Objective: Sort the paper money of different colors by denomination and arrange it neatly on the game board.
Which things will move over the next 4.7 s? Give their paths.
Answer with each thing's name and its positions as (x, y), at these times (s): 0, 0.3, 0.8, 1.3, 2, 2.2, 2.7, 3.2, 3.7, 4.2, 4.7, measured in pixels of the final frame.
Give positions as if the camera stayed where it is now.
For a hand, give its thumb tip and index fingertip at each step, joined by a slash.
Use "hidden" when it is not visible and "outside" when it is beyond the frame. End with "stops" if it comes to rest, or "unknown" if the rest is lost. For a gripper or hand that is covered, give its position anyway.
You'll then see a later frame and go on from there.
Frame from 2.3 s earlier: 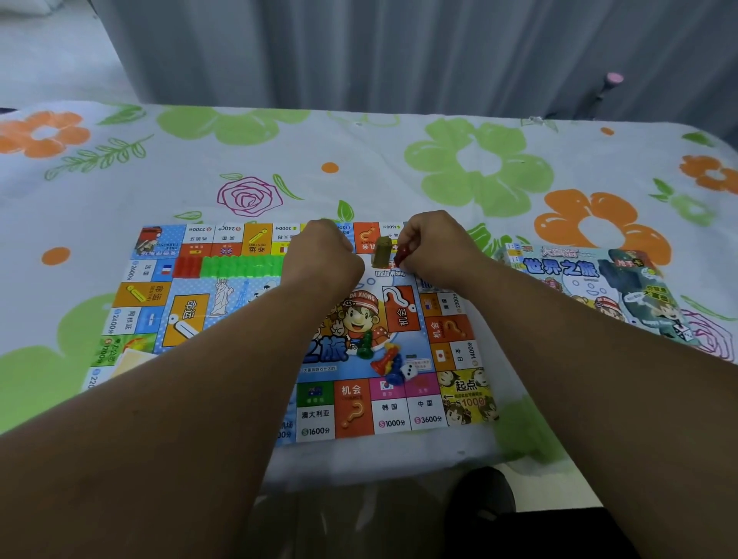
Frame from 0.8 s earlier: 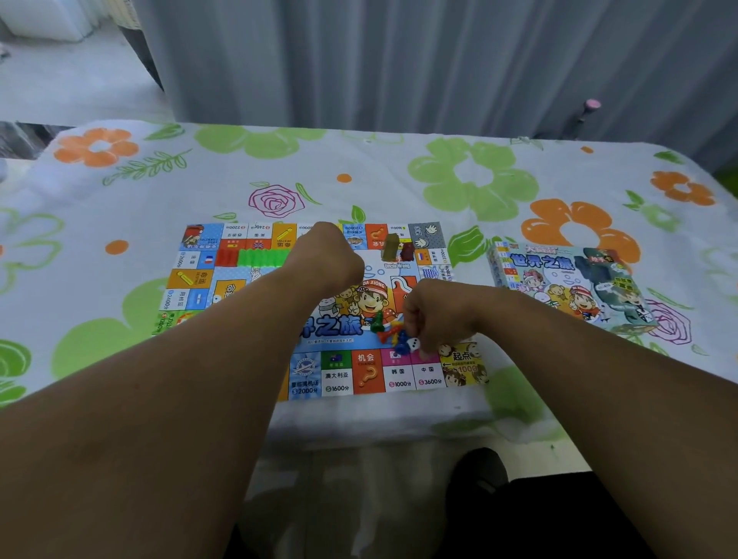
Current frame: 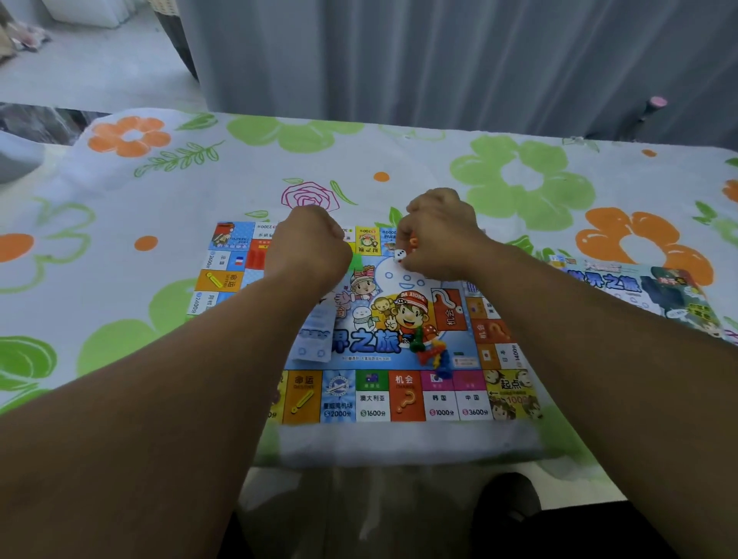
white die: (400, 255) (395, 259) (398, 261) hidden hidden hidden hidden (397, 269) (397, 269) (397, 269) hidden
green pawn: (417, 340) (417, 340) (417, 340) (417, 340) (417, 340) (417, 340) (417, 340) (417, 340) (417, 340) (424, 330) (498, 364)
left hand: (326, 243)/(339, 236) (323, 234)/(333, 225) (324, 237)/(335, 225) (328, 239)/(337, 229) (328, 240)/(336, 228) (324, 241)/(333, 228) (334, 237)/(341, 224) (350, 280)/(357, 262) (377, 305)/(366, 302) (392, 306)/(373, 307) (424, 328)/(412, 328)
right hand: (404, 255)/(399, 246) (402, 260)/(396, 253) (408, 266)/(399, 253) (403, 263)/(392, 245) (399, 264)/(392, 250) (399, 265)/(394, 253) (408, 256)/(401, 237) (428, 301)/(431, 293) (407, 325)/(424, 315) (410, 321)/(424, 307) (506, 363)/(507, 355)

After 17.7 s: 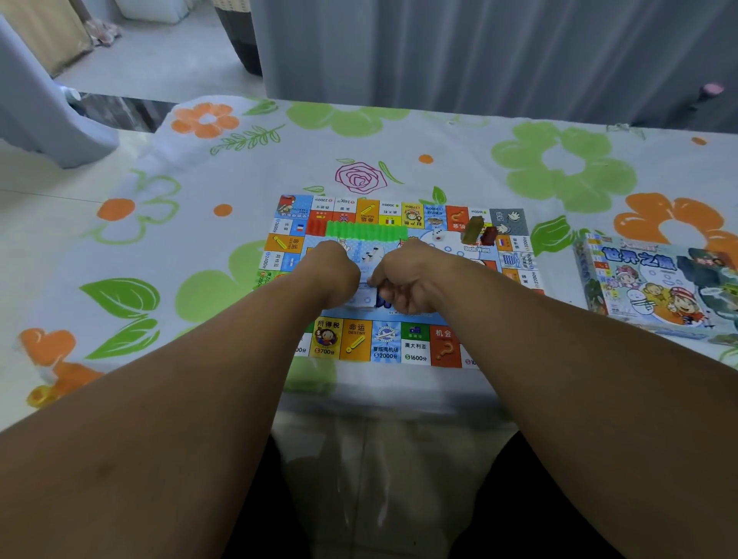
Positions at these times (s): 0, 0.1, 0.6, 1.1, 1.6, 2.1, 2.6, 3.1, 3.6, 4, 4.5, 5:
stack of mixed paper money: (363, 294) (363, 295) (360, 295) (373, 264) (381, 263) (377, 263) (375, 263) (365, 267) (370, 266) (362, 264) (361, 261) (342, 266)
blue paper banknote: hidden hidden hidden hidden hidden hidden hidden hidden hidden (390, 249) (404, 278) (404, 292)
left hand: (339, 273)/(340, 280) (338, 271)/(338, 278) (355, 271)/(353, 280) (375, 253)/(385, 253) (377, 260)/(385, 258) (374, 261)/(385, 256) (372, 262)/(379, 258) (364, 262)/(364, 256) (375, 262)/(373, 260) (365, 254)/(370, 249) (362, 256)/(366, 253) (359, 250)/(359, 250)
right hand: (374, 287)/(377, 285) (372, 288)/(377, 287) (374, 286)/(378, 284) (384, 263)/(390, 255) (387, 264)/(404, 265) (389, 267)/(398, 258) (392, 263)/(399, 266) (410, 272)/(422, 282) (388, 252)/(400, 268) (398, 249)/(404, 257) (409, 271)/(425, 271) (369, 246)/(375, 254)

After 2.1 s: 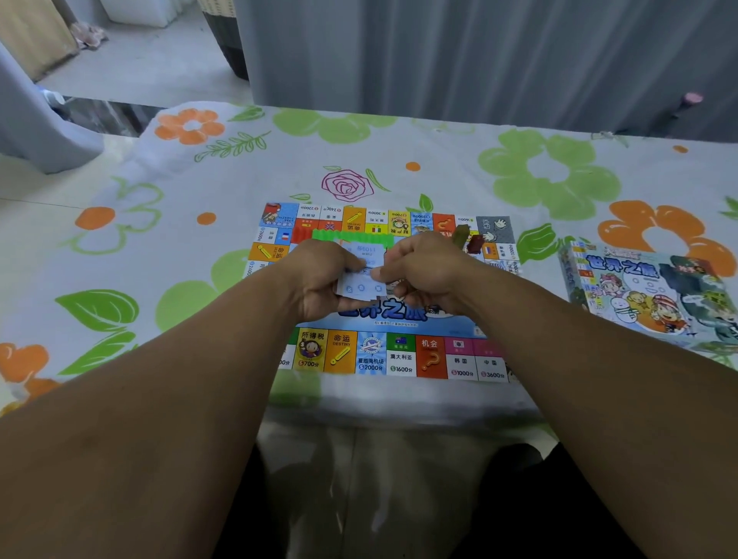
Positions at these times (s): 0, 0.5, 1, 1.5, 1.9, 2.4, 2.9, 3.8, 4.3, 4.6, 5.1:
stack of mixed paper money: (362, 273) (360, 273) (350, 276) (355, 276) (348, 274) (347, 271) (328, 276) (316, 274) (352, 281) (343, 282) (345, 275)
blue paper banknote: hidden hidden hidden hidden (375, 259) (390, 288) (391, 301) (391, 301) (391, 301) (391, 301) hidden
yellow paper banknote: hidden hidden hidden hidden hidden hidden (343, 259) (346, 288) (347, 303) stops
blue paper banknote: hidden hidden hidden hidden hidden hidden hidden hidden (360, 257) (381, 270) (388, 286)
left hand: (359, 270)/(370, 266) (357, 272)/(364, 267) (349, 271)/(350, 265) (361, 271)/(358, 269) (350, 264)/(356, 259) (347, 265)/(351, 263) (344, 259)/(344, 259) (307, 263)/(314, 265) (371, 267)/(358, 266) (348, 269)/(352, 263) (342, 269)/(344, 257)
right hand: (375, 277)/(384, 268) (377, 272)/(384, 276) (396, 281)/(409, 291) (374, 261)/(386, 278) (384, 259)/(390, 266) (395, 280)/(412, 280) (355, 255)/(360, 263) (360, 269)/(374, 266) (373, 259)/(373, 266) (399, 265)/(403, 273) (400, 270)/(413, 276)

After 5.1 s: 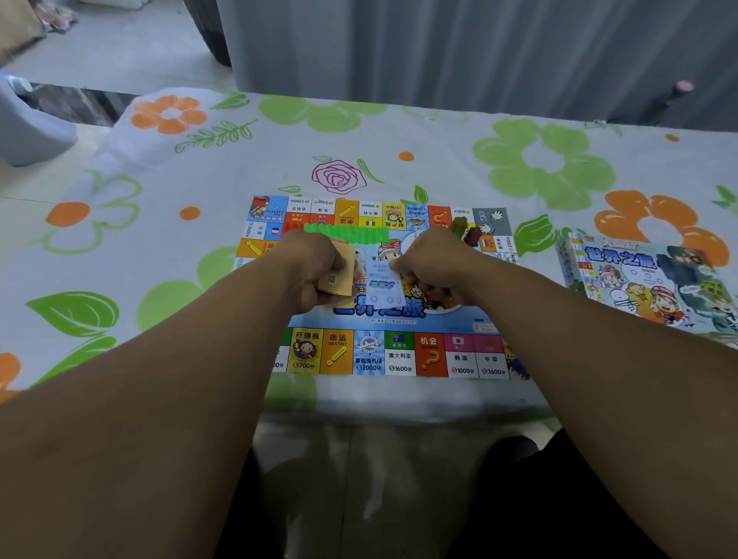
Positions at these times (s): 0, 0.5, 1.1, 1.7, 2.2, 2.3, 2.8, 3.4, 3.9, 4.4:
stack of mixed paper money: (339, 272) (334, 273) (296, 271) (346, 266) (374, 273) (376, 272) (385, 266) (375, 275) (372, 267) (314, 260)
yellow paper banknote: hidden (362, 259) (334, 279) (337, 295) stops
red paper banknote: hidden hidden hidden (352, 256) (438, 283) (438, 285) (436, 301) (436, 301) (436, 301) hidden
red paper banknote: hidden hidden hidden hidden hidden hidden hidden (429, 275) (427, 287) (426, 304)
left hand: (336, 265)/(338, 253) (359, 266)/(350, 257) (299, 255)/(305, 246) (361, 260)/(348, 255) (383, 256)/(390, 254) (382, 254)/(391, 250) (390, 264)/(388, 257) (378, 260)/(386, 256) (370, 267)/(368, 255) (315, 242)/(322, 247)
right hand: (397, 266)/(410, 272) (372, 253)/(378, 258) (345, 271)/(359, 281) (370, 249)/(372, 257) (448, 273)/(448, 280) (449, 275)/(448, 282) (422, 259)/(435, 263) (437, 266)/(445, 274) (412, 264)/(423, 274) (361, 249)/(366, 258)

